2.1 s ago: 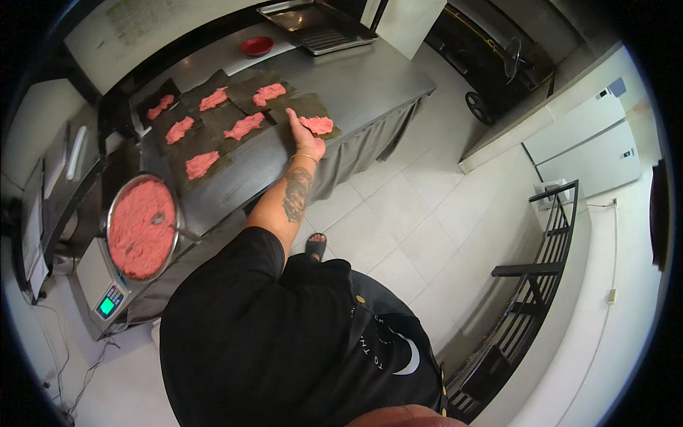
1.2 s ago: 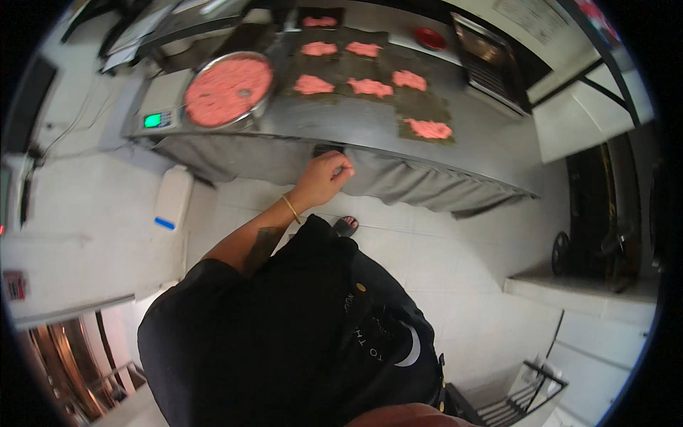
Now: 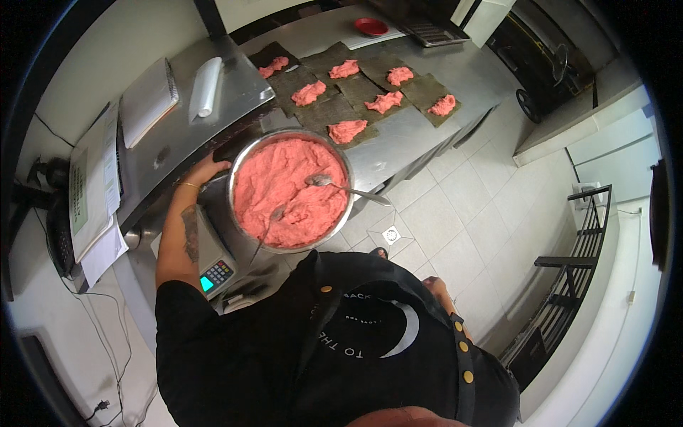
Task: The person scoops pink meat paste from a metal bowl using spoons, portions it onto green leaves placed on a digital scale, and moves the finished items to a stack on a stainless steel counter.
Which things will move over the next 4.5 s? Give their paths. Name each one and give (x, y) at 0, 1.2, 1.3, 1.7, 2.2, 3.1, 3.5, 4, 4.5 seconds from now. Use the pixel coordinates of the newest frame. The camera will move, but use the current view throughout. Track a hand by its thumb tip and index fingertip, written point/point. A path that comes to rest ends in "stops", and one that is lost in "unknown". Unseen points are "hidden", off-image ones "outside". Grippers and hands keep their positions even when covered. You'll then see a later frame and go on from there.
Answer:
left hand: (228, 168)/(224, 147) (226, 135)/(219, 120) (221, 138)/(215, 123) (223, 144)/(224, 140) (229, 157)/(228, 147) (255, 144)/(257, 123) (266, 141)/(273, 122) (260, 137)/(263, 116) (268, 136)/(273, 117)
right hand: (419, 282)/(425, 285) (414, 289)/(418, 292) (411, 287)/(415, 289) (409, 292)/(415, 292) (410, 292)/(416, 295) (412, 288)/(417, 291) (407, 289)/(414, 289) (408, 297)/(415, 300) (407, 294)/(412, 295)

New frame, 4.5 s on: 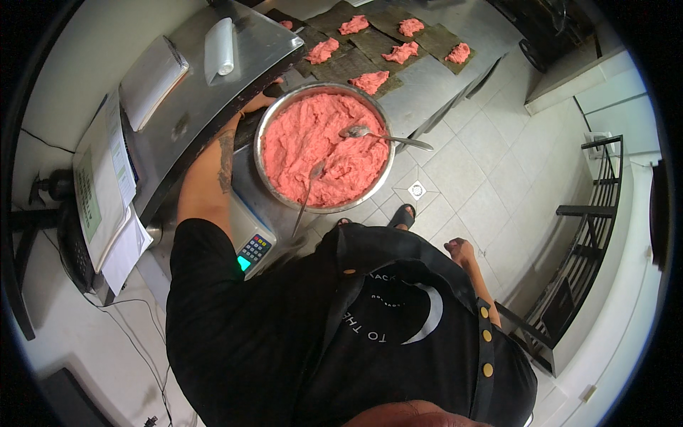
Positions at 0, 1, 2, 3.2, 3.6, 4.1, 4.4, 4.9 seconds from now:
square green leaf: hidden (179, 186) (210, 232) stops
metal spoon: (307, 192) (307, 192) (293, 182) (328, 194) (320, 198) (310, 195) (313, 192) (311, 187)
metal spoon: (381, 137) (381, 137) (364, 122) (379, 180) (372, 186) (384, 174) (372, 146) (370, 174)
left hand: (282, 102)/(283, 82) (217, 148)/(210, 137) (292, 208)/(284, 209) (304, 214)/(306, 209) (303, 211)/(304, 205) (292, 216)/(290, 209) (294, 210)/(292, 205) (290, 204)/(288, 200)
right hand: (444, 246)/(449, 247) (456, 205)/(460, 205) (390, 124)/(383, 116) (400, 195)/(396, 187) (391, 188)/(384, 183) (405, 167)/(395, 163) (403, 163)/(392, 151) (386, 175)/(377, 171)

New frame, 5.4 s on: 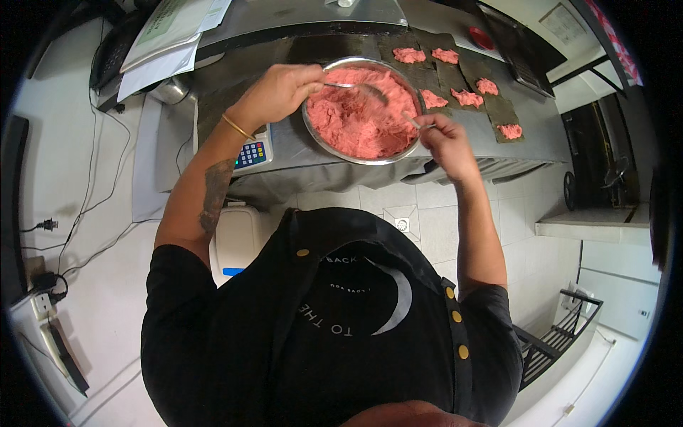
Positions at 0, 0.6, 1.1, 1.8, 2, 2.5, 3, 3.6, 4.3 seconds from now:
metal spoon: (351, 88) (235, 87) (195, 119) (212, 138) (213, 138) (201, 128) (215, 130) (232, 132) (228, 129)
metal spoon: (410, 118) (363, 87) (248, 111) (250, 117) (257, 122) (266, 109) (264, 82) (277, 89) (258, 102)
portion of pink meat paste: (395, 101) (335, 74) (230, 117) (228, 122) stops
left hand: (319, 87)/(319, 82) (213, 108)/(214, 106) (181, 138)/(182, 133) (196, 162)/(201, 155) (197, 162)/(202, 156) (188, 148)/(190, 145) (203, 148)/(203, 143) (219, 146)/(220, 140) (213, 147)/(215, 141)
right hand: (424, 131)/(415, 126) (384, 99)/(380, 95) (268, 112)/(258, 107) (272, 124)/(264, 117) (288, 133)/(276, 124) (288, 120)/(287, 115) (285, 96)/(284, 92) (297, 87)/(294, 85) (277, 96)/(273, 95)

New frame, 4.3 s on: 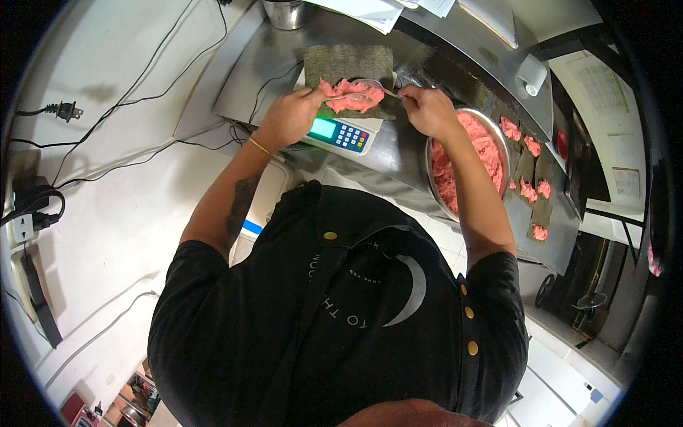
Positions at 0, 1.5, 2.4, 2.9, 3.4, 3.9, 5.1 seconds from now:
metal spoon: (340, 97) (330, 89) (334, 87) (332, 82) (343, 65) (409, 98) (325, 83)
metal spoon: (384, 91) (375, 92) (374, 85) (399, 83) (423, 103) (455, 136) (368, 90)
left hand: (314, 105)/(319, 100) (306, 92)/(311, 89) (313, 92)/(321, 86) (302, 84)/(315, 77) (317, 81)/(318, 72) (381, 105)/(382, 99) (306, 101)/(308, 94)
right hand: (408, 101)/(402, 95) (399, 108)/(393, 99) (396, 90)/(387, 90) (413, 107)/(404, 102) (428, 128)/(422, 120) (455, 159)/(451, 147) (375, 104)/(370, 96)

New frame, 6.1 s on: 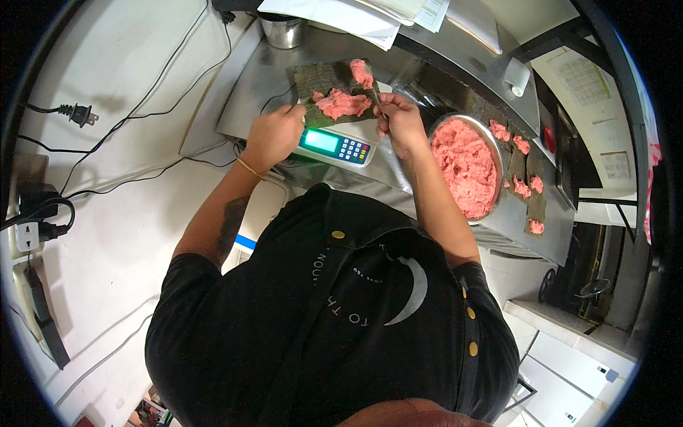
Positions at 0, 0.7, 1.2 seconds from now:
metal spoon: (309, 102) (454, 147) (463, 158)
metal spoon: (372, 93) (466, 152) (482, 205)
left hand: (298, 120)/(297, 117) (433, 154)/(439, 147) (448, 164)/(452, 160)
right hand: (381, 103)/(375, 98) (463, 172)/(460, 163) (480, 233)/(478, 222)

